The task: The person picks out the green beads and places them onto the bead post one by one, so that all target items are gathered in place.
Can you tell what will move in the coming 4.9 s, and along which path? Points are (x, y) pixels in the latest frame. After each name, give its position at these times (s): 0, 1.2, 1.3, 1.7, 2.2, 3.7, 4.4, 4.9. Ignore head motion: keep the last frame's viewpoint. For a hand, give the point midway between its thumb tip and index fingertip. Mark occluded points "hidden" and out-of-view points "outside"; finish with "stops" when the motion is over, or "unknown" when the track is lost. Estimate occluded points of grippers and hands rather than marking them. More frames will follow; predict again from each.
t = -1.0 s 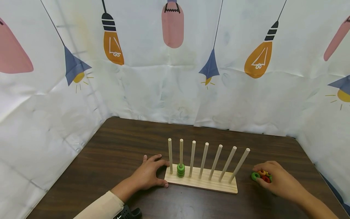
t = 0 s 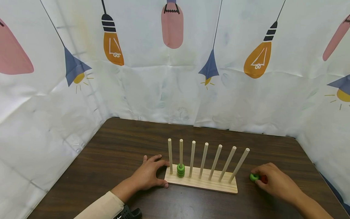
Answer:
green bead: (254, 177) (259, 151) (259, 150) (256, 147) (249, 146) (228, 144) (221, 144) (214, 143)
right hand: (250, 181) (257, 156) (256, 154) (254, 151) (246, 150) (225, 147) (217, 147) (212, 147)

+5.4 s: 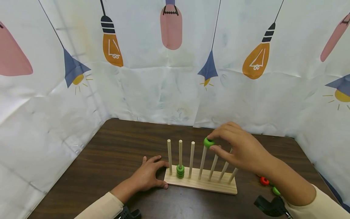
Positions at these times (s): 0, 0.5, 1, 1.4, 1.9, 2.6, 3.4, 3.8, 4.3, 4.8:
green bead: (209, 143) (203, 143) (198, 142) (193, 141) (187, 140) (181, 140) (180, 164) stops
right hand: (205, 147) (199, 147) (194, 145) (188, 144) (181, 143) (175, 144) (209, 144) (235, 146) (257, 161) (265, 182)

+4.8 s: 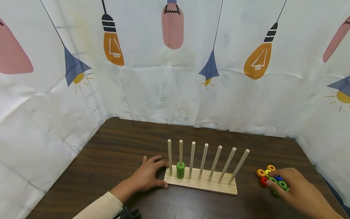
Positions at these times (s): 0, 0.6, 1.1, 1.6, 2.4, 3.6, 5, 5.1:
green bead: (277, 192) (277, 192) (278, 191) (275, 192) (269, 175) (262, 154) (242, 146) (239, 146)
right hand: (265, 183) (269, 196) (274, 197) (270, 198) (265, 182) (258, 159) (235, 150) (232, 150)

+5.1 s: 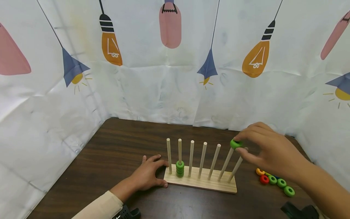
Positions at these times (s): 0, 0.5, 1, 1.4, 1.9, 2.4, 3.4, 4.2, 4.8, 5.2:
green bead: (236, 144) (227, 143) (220, 143) (213, 143) (207, 141) (200, 141) (185, 140) (180, 143) (180, 161) (180, 161)
right hand: (231, 149) (222, 146) (216, 146) (210, 146) (202, 145) (194, 145) (180, 142) (174, 143) (201, 143) (222, 143)

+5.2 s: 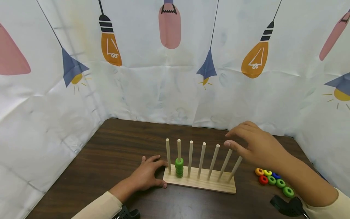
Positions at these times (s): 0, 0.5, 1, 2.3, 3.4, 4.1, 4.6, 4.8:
green bead: (288, 192) (288, 192) (288, 192) (288, 192) (280, 178) (266, 160) (261, 152) (258, 150)
right hand: (221, 143) (249, 149) (267, 165) (282, 198) (276, 182) (263, 166) (257, 159) (254, 156)

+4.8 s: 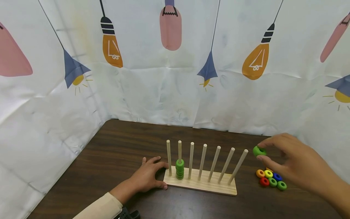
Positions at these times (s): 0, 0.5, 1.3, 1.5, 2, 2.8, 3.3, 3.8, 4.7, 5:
green bead: (259, 151) (253, 149) (241, 148) (238, 148) (232, 146) (223, 145) (216, 144) (207, 143) (194, 142) (192, 142)
right hand: (255, 158) (249, 155) (237, 153) (234, 153) (227, 151) (218, 147) (211, 146) (202, 146) (188, 144) (185, 144)

